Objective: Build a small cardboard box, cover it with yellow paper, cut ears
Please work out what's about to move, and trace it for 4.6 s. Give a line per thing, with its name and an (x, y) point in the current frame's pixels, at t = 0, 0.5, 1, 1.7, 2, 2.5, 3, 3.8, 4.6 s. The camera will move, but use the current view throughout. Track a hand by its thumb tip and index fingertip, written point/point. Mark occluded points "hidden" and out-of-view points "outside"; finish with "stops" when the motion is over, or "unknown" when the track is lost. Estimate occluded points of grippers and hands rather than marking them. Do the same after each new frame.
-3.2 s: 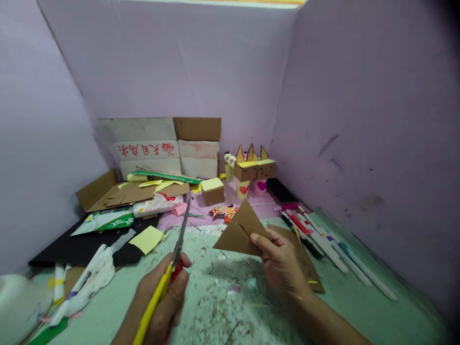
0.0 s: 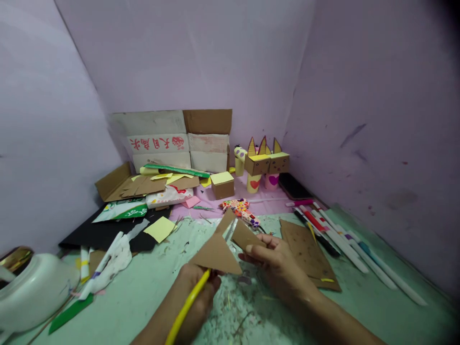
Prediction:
red and yellow handled scissors: (206, 276) (155, 249) (195, 268) (188, 262) (189, 262) (190, 261) (189, 260) (194, 254) (212, 274)
brown cardboard ear piece: (245, 237) (238, 257) (230, 263) (222, 252) (224, 254) (224, 256) (226, 254) (254, 231) (248, 242)
notched brown cardboard offcut: (216, 251) (139, 221) (169, 247) stops
left hand: (221, 277)/(218, 281) (188, 239)/(172, 230) (222, 266)/(205, 250) (216, 254)/(196, 248) (218, 255)/(198, 248) (220, 256)/(198, 248) (221, 256)/(198, 248) (209, 245)/(208, 249) (203, 293)/(217, 250)
right hand: (244, 249)/(247, 247) (241, 270)/(242, 266) (236, 279)/(236, 275) (230, 259)/(224, 262) (231, 255)/(229, 269) (231, 258)/(232, 266) (228, 265)/(228, 256) (256, 233)/(254, 230) (248, 244)/(248, 244)

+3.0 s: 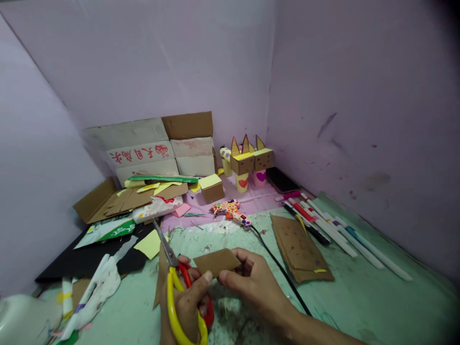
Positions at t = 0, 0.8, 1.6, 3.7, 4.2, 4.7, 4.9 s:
red and yellow handled scissors: (178, 276) (183, 269) (205, 286) hidden (211, 289) (201, 280) (183, 260)
brown cardboard ear piece: (216, 263) (242, 234) (237, 246) (238, 259) (240, 260) (240, 250) (238, 245)
left hand: (211, 266)/(188, 261) (198, 257)/(198, 260) (197, 309)/(209, 259) unknown
right hand: (218, 276)/(218, 265) (243, 237)/(242, 233) (237, 249)/(238, 248) (233, 268)/(241, 268) (235, 265)/(245, 269) (234, 253)/(238, 250) (235, 246)/(237, 243)

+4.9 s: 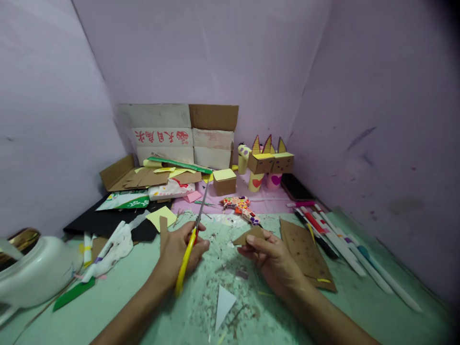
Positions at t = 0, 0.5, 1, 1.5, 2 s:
red and yellow handled scissors: (193, 240) (204, 245) (207, 244) (205, 252) (207, 255)
brown cardboard ear piece: (249, 237) (238, 249) (224, 275) (239, 248) (236, 252)
left hand: (211, 242)/(205, 234) (226, 250)/(213, 231) (222, 259)/(220, 232) (228, 262)/(214, 236) (230, 260)/(218, 240)
right hand: (246, 236)/(247, 235) (232, 249)/(237, 251) (225, 281)/(227, 273) (238, 246)/(245, 249) (235, 252)/(243, 253)

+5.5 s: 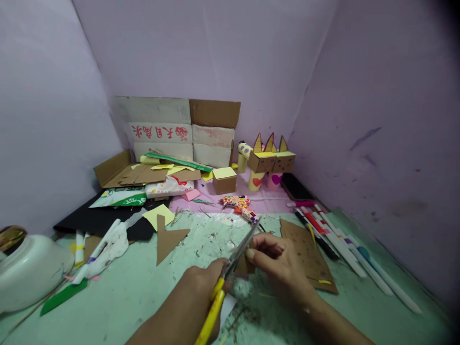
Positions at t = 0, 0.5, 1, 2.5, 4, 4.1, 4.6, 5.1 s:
red and yellow handled scissors: (223, 278) (193, 256) (218, 275) (203, 267) (193, 258) (193, 258) (187, 251) (191, 255)
brown cardboard ear piece: (244, 265) (245, 254) (242, 256) (245, 253) (233, 258) (233, 259) (229, 244) (237, 251)
left hand: (221, 285)/(230, 275) (214, 247)/(209, 242) (218, 282)/(226, 252) (211, 264)/(216, 255) (222, 261)/(207, 238) (222, 260)/(206, 238) (220, 251)/(197, 231) (223, 255)/(201, 235)
right hand: (244, 253)/(247, 257) (245, 249)/(247, 252) (245, 252)/(245, 255) (245, 250)/(246, 252) (233, 262)/(234, 258) (234, 261)/(235, 261) (231, 263)/(230, 241) (237, 254)/(237, 250)

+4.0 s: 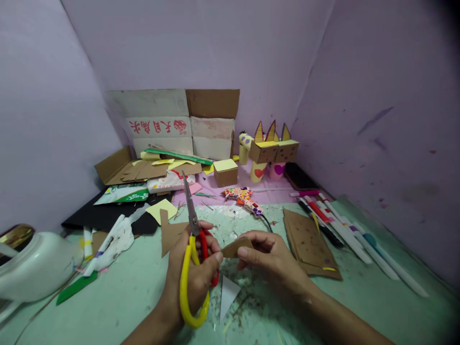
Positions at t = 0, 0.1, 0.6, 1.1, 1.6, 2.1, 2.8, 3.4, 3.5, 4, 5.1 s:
brown cardboard ear piece: (236, 248) (235, 249) (231, 234) (239, 241) (235, 239) (235, 239) (237, 238) (236, 239) (235, 238) (238, 239) (253, 227)
left hand: (225, 251)/(209, 230) (225, 250)/(208, 229) (222, 241)/(199, 223) (225, 246)/(203, 227) (222, 243)/(200, 225) (223, 244)/(202, 227) (225, 244)/(201, 226) (223, 245)/(202, 226) (222, 243)/(200, 223) (226, 245)/(201, 225) (208, 244)/(207, 223)
right hand: (236, 252)/(236, 248) (236, 251)/(237, 251) (234, 252)/(232, 231) (239, 245)/(240, 240) (236, 253)/(234, 239) (236, 241)/(235, 239) (237, 241)/(235, 240) (237, 240)/(236, 238) (236, 244)/(235, 237) (235, 243)/(237, 237) (257, 227)/(260, 224)

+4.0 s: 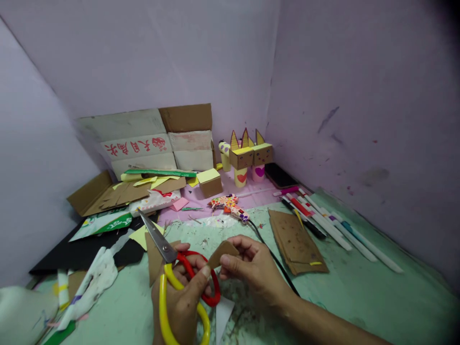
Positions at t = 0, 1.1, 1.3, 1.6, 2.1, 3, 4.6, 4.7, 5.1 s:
red and yellow handled scissors: (175, 270) (170, 275) (182, 277) (203, 278) (202, 277) (171, 274) hidden (183, 268) (163, 259)
brown cardboard ear piece: (222, 254) (235, 239) (240, 232) (242, 235) (239, 239) (238, 239) (232, 256) (231, 250) (231, 242)
left hand: (211, 263)/(185, 245) (192, 265)/(190, 242) (194, 284)/(197, 246) (205, 306)/(206, 250) (204, 297)/(207, 247) (185, 267)/(198, 254) unknown
right hand: (218, 260)/(222, 251) (237, 239)/(242, 234) (242, 234)/(249, 229) (245, 236)/(246, 232) (242, 242)/(242, 236) (241, 241)/(243, 238) (231, 255)/(232, 255) (231, 250)/(234, 248) (233, 242)/(240, 241)

